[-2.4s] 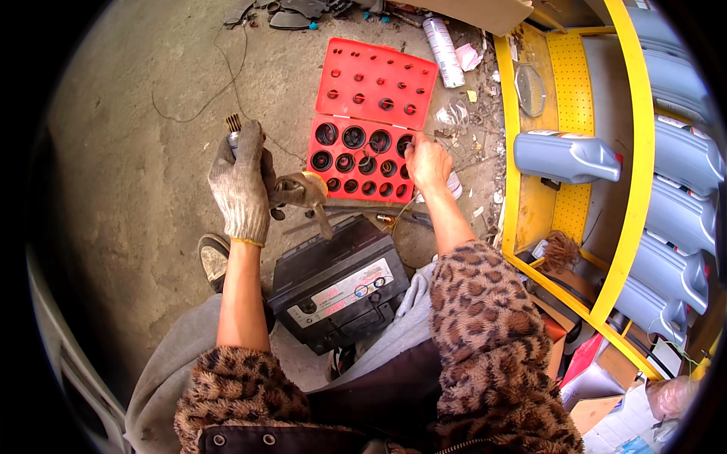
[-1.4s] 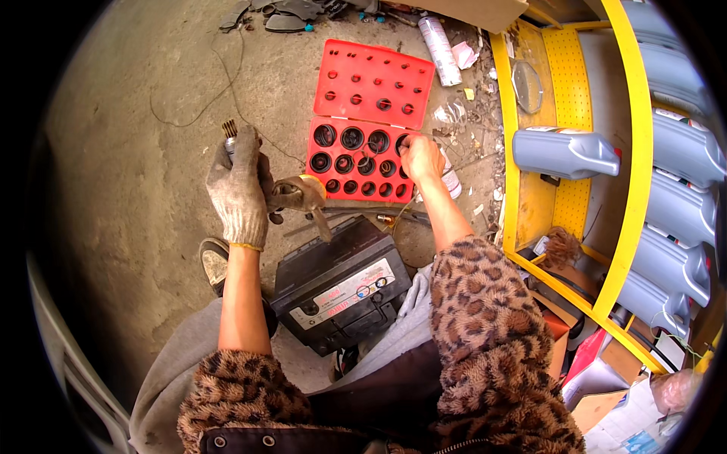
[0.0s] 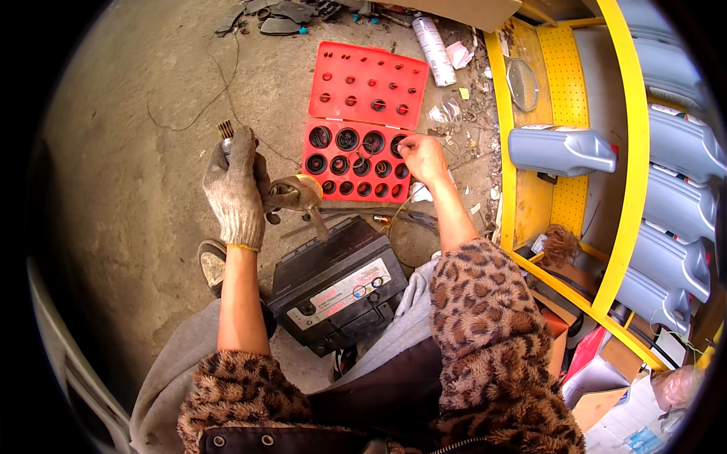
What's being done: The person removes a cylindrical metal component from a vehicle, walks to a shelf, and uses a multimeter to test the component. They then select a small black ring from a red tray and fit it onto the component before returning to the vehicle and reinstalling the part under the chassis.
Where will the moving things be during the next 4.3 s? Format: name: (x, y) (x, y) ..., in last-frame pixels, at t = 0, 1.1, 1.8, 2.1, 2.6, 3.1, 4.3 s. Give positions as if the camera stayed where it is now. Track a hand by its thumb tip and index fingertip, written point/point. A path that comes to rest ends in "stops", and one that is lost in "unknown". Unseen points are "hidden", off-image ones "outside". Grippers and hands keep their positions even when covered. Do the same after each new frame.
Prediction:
cylindrical metal component with splined tip: (227, 138) (282, 138) (234, 136) (208, 130) (103, 49) hidden hidden
knit work glove with yellow cuff: (295, 194) (333, 209) (300, 198) (281, 194) (213, 170) (187, 406) (157, 381)
left hand: (245, 129)/(253, 143) (300, 134)/(302, 153) (251, 130)/(260, 146) (225, 123)/(236, 137) (126, 48)/(151, 65) unknown
right hand: (400, 148)/(400, 144) (451, 131)/(443, 128) (416, 128)/(413, 127) (416, 127)/(417, 128) (410, 148)/(402, 142) (400, 153)/(399, 146) (359, 120)/(368, 123)

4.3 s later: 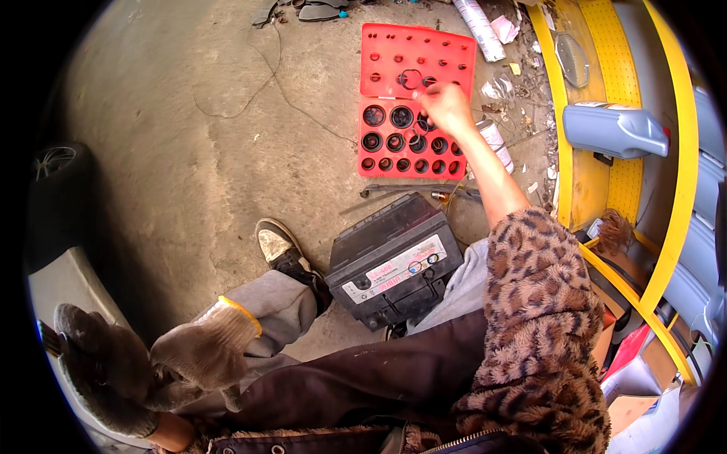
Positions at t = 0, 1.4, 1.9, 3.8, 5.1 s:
knit work glove with yellow cuff: (207, 350) (215, 364) (221, 354) (218, 353) (223, 348)
large black O-ring: (411, 79) (402, 92) stops
left hand: (73, 333)/(72, 304) (70, 357)/(75, 330) (73, 347)/(76, 303) (78, 350)/(83, 308) (69, 326)/(77, 296)
right hand: (412, 98)/(422, 100) (429, 127)/(426, 123) (440, 147)/(430, 139) (432, 135)/(423, 113) (444, 160)/(431, 143)

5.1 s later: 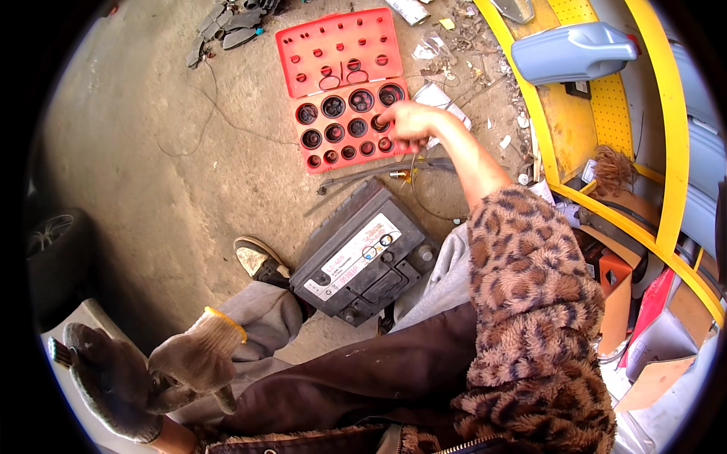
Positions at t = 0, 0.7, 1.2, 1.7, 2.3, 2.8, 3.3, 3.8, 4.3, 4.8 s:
left hand: (72, 342)/(77, 319) (88, 369)/(89, 337) (83, 373)/(88, 332) (77, 347)/(83, 329) (80, 364)/(83, 330) (86, 373)/(92, 335) (86, 369)/(91, 336) (86, 365)/(94, 335) (88, 371)/(97, 341) (84, 372)/(87, 347)
right hand: (396, 136)/(382, 123) (387, 136)/(380, 125) (395, 107)/(394, 107) (385, 98)/(382, 97) (402, 134)/(382, 123) (397, 132)/(383, 124) (392, 109)/(388, 106) (397, 91)/(396, 86) (395, 88)/(396, 83) (404, 81)/(407, 77)

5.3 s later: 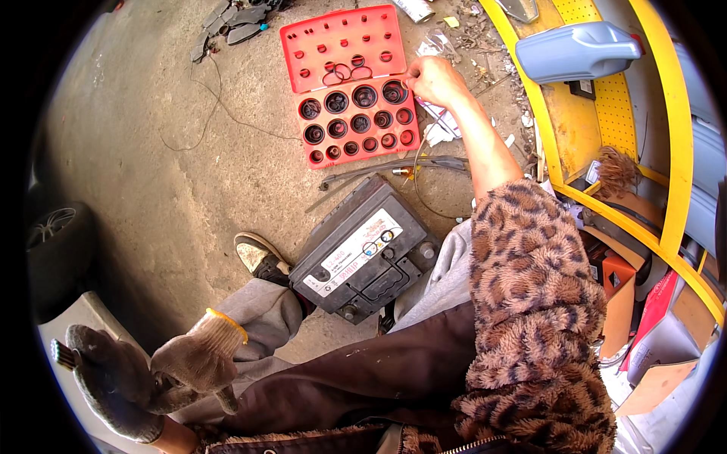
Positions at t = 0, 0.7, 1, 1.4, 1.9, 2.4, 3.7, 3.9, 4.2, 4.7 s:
cylindrical metal component with splined tip: (66, 355) (65, 352) (67, 349) (70, 347) (74, 352) (76, 353) (75, 359) (77, 359) (79, 356) (85, 346)
left hand: (79, 345)/(84, 330) (87, 352)/(87, 326) (91, 359)/(88, 331) (96, 350)/(87, 336) (93, 357)/(89, 331) (94, 351)/(101, 330) (87, 343)/(99, 341) (89, 342)/(97, 340) (90, 347)/(96, 334) (95, 345)/(105, 326)
right hand: (409, 82)/(409, 77) (404, 90)/(405, 84) (398, 101)/(402, 97) (393, 111)/(399, 108) (382, 107)/(370, 95) (379, 106)/(373, 100) (373, 145)/(375, 142) (364, 144)/(372, 140) (371, 133)/(375, 137) (372, 133)/(371, 135)

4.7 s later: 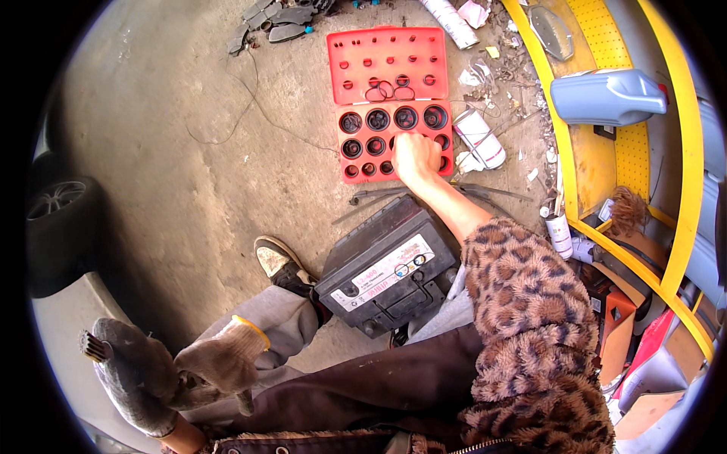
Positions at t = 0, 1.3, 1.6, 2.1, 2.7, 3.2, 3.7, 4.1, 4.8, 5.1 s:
cylindrical metal component with splined tip: (95, 347) (100, 348) (209, 243) (228, 208) (215, 204) (196, 200) (184, 205) (238, 224) (241, 249) (252, 273)
knit work glove with yellow cuff: (223, 359) (239, 371) (269, 345) (306, 326) (296, 313) (283, 305) (290, 300) (298, 318) (340, 288) (354, 279)
small black O-ring: hidden (400, 138) (294, 198) (290, 219) (267, 212) (241, 228) (237, 201) (285, 244) (312, 279) hidden
left hand: (108, 348)/(119, 326) (138, 366)/(135, 323) (253, 272)/(242, 251) (282, 231)/(271, 222) (263, 220)/(255, 220) (238, 228)/(238, 216) (231, 220)/(231, 219) (274, 248)/(267, 243) (289, 265)/(275, 262) (293, 287)/(282, 281)
right hand: (404, 153)/(403, 155) (398, 142)/(399, 141) (307, 200)/(307, 194) (300, 228)/(308, 212) (275, 223)/(274, 203) (252, 236)/(249, 232) (238, 215)/(235, 212) (291, 251)/(285, 249) (323, 286)/(321, 281) (324, 324)/(332, 307)

